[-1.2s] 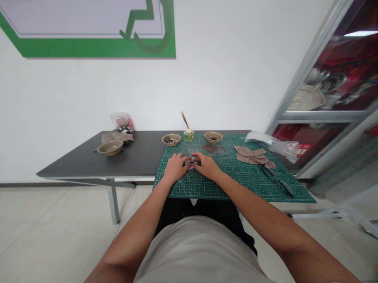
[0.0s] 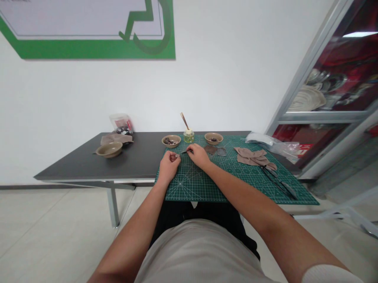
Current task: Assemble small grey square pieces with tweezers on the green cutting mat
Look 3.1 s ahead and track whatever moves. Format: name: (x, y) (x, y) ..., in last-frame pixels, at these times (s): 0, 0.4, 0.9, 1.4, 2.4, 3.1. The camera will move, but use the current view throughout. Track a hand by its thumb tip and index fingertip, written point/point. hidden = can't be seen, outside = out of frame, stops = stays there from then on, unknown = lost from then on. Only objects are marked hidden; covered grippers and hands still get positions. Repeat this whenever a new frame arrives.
wooden-handled brush: (185, 122) (185, 122) (185, 122) (185, 122) (197, 104) (205, 148)
right hand: (189, 151)/(186, 152) (186, 156)/(183, 156) (187, 130)/(192, 122) (182, 121)/(183, 122) (197, 96)/(198, 100) (211, 140)/(211, 145)

